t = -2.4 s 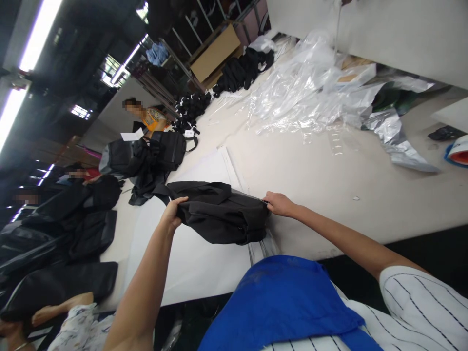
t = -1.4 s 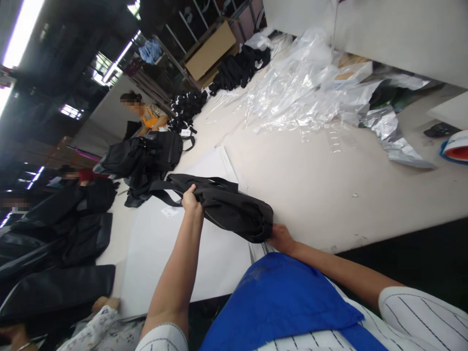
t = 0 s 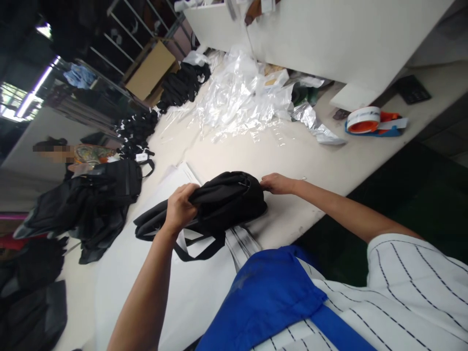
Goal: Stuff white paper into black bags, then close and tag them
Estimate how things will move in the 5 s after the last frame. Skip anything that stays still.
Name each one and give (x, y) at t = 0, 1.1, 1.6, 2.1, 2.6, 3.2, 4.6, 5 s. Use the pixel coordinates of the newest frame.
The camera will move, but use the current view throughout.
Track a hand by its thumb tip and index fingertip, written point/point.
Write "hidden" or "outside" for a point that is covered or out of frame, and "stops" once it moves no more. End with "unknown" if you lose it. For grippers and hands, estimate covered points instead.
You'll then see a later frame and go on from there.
black bag with grey lining: (208, 207) (204, 236) (201, 239) (197, 239) (193, 244) (197, 233) (218, 195) (239, 173)
left hand: (199, 205)/(202, 196) (271, 253)/(278, 225) (232, 223)/(237, 216) (229, 217)/(234, 206) (229, 223)/(235, 213) (221, 200)/(222, 189) (173, 232)/(177, 225) (229, 180)/(226, 182)
right hand: (264, 189)/(263, 193) (264, 233)/(264, 236) (259, 219)/(259, 221) (260, 222)/(262, 224) (258, 227)/(255, 229) (264, 229)/(261, 234) (250, 198)/(252, 201) (267, 190)/(262, 189)

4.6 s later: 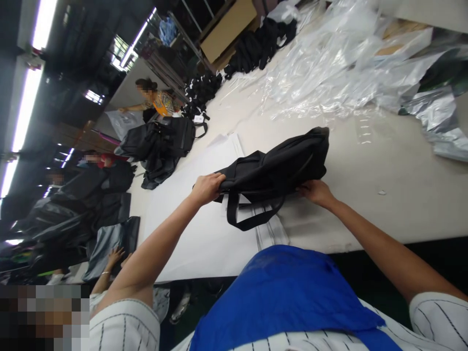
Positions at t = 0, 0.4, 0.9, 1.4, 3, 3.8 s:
black bag with grey lining: (269, 173) (306, 157) (325, 140) (331, 138) (317, 136) (296, 160)
left hand: (221, 189)/(225, 185) (298, 160)/(290, 160) (327, 126)/(314, 132) unknown
right hand: (299, 188)/(299, 192) (326, 187)/(319, 185) (331, 217)/(327, 218) (310, 203)/(308, 205) (296, 196)/(294, 205) (353, 180)/(351, 190)

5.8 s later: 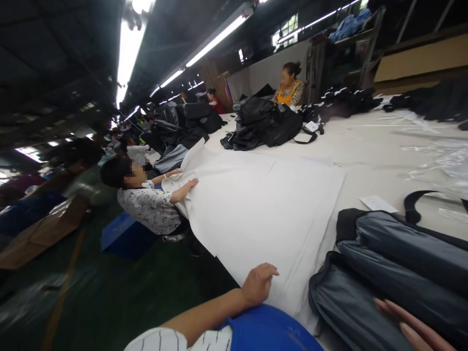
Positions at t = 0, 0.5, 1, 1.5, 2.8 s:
large white paper sheet: (260, 214) (260, 214) (260, 214) (260, 214) (213, 191)
left hand: (271, 280)/(282, 278) (257, 275)/(265, 276) (263, 285)/(269, 286) (252, 273)/(260, 275) (218, 238)/(223, 241)

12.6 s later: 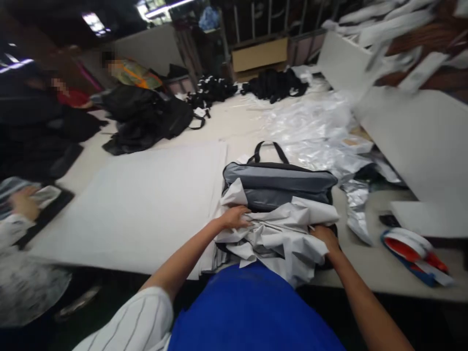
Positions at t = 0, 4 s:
left hand: (251, 225)/(253, 212) (239, 222)/(232, 209)
right hand: (314, 232)/(314, 237) (313, 230)/(330, 218)

